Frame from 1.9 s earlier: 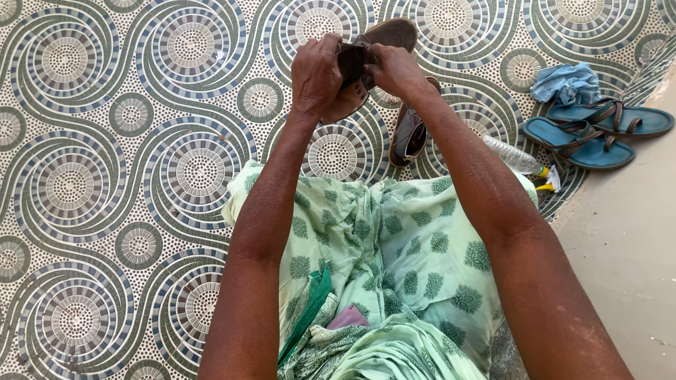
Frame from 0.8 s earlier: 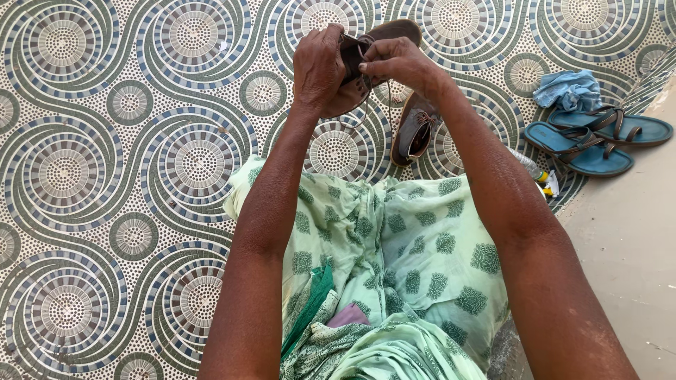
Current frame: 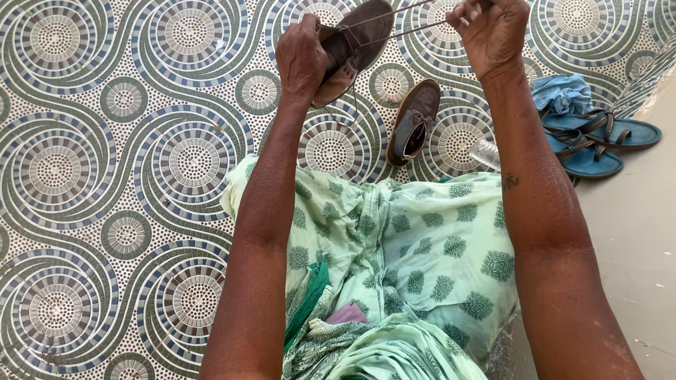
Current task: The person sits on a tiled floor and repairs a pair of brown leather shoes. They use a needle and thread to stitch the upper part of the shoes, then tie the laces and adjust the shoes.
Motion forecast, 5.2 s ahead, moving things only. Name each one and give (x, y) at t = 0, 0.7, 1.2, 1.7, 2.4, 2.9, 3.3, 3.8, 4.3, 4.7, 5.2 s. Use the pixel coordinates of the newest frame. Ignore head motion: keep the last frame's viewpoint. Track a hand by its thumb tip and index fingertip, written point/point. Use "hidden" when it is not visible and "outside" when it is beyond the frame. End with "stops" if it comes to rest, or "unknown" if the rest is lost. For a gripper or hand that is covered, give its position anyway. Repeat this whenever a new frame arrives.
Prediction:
brown leather shoe: (346, 50) (341, 39) (351, 42) (357, 45) (363, 47) (366, 54) (372, 79) (364, 48) (373, 48) (365, 50) (336, 46)
brown shoelace: (412, 30) (407, 35) (363, 50) (376, 36) (377, 44) (396, 14) (365, 22) (395, 32) (381, 31) (380, 34) (427, 31)
left hand: (313, 29)/(317, 26) (314, 23)/(313, 15) (325, 23)/(327, 21) (334, 24)/(335, 20) (337, 26)/(340, 20) (346, 33)/(350, 27) (360, 48)/(361, 46) (348, 27)/(351, 25) (350, 28)/(353, 27) (341, 25)/(343, 24) (312, 23)/(312, 22)
right hand: outside/(484, 4) (462, 22)/(459, 32) (368, 49)/(372, 43) (383, 31)/(387, 30) (387, 41)/(383, 39) outside/(412, 1) (385, 20)/(374, 6) (403, 42)/(402, 33) (388, 50)/(385, 41) (386, 37)/(389, 46) outside

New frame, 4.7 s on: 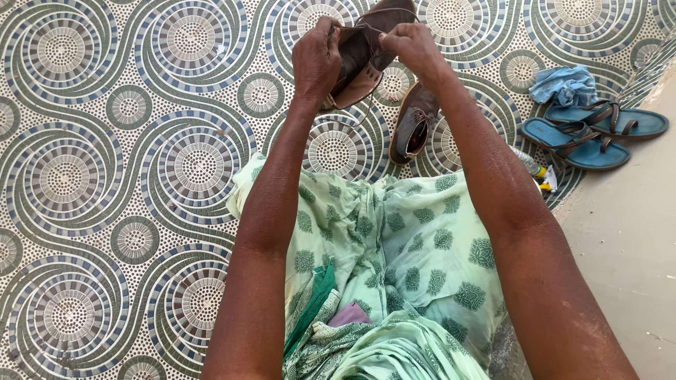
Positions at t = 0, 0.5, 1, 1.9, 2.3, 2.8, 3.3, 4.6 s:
brown leather shoe: (361, 53) (333, 50) (345, 45) (363, 58) (362, 59) (366, 64) (356, 58) (359, 64)
brown shoelace: (376, 36) (424, 30) (438, 73) (371, 46) (371, 43) (377, 68) (399, 50) (373, 55)
left hand: (336, 29)/(338, 28) (308, 28)/(308, 27) (316, 28)/(318, 28) (341, 34)/(344, 30) (341, 34)/(343, 32) (338, 33)/(338, 28) (333, 35)/(332, 33) (340, 38)/(340, 35)
right hand: (382, 39)/(385, 48) outside (456, 40)/(459, 48) (372, 46)/(373, 41) (373, 39)/(373, 45) (370, 37)/(373, 49) (426, 9)/outside (372, 65)/(369, 59)

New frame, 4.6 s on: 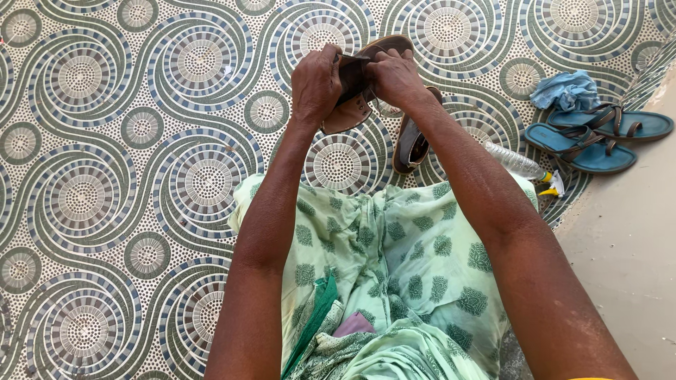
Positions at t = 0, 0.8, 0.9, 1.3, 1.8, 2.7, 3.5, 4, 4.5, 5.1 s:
brown leather shoe: (357, 81) (358, 82) (359, 82) (361, 82) (358, 88) (362, 86) (363, 95) (363, 106) (343, 119) (345, 123)
brown shoelace: (372, 72) (434, 47) (435, 42) (377, 89) (376, 97) (381, 101) (418, 65) (401, 58) (384, 50) (348, 63)
left hand: (338, 58)/(338, 55) (332, 62)/(335, 61) (333, 61)/(336, 61) (339, 61)/(339, 62) (343, 64)/(345, 58) (344, 61)/(346, 59) (348, 71)/(347, 72) (350, 81)/(346, 83) (335, 109)/(333, 104) (354, 83)/(354, 80)
right hand: (371, 81)/(368, 76) (479, 2)/(482, 7) (474, 14)/(475, 14) (404, 57)/(401, 54) (376, 93)/(373, 88) (384, 69)/(386, 65) (429, 17)/(430, 18) unknown

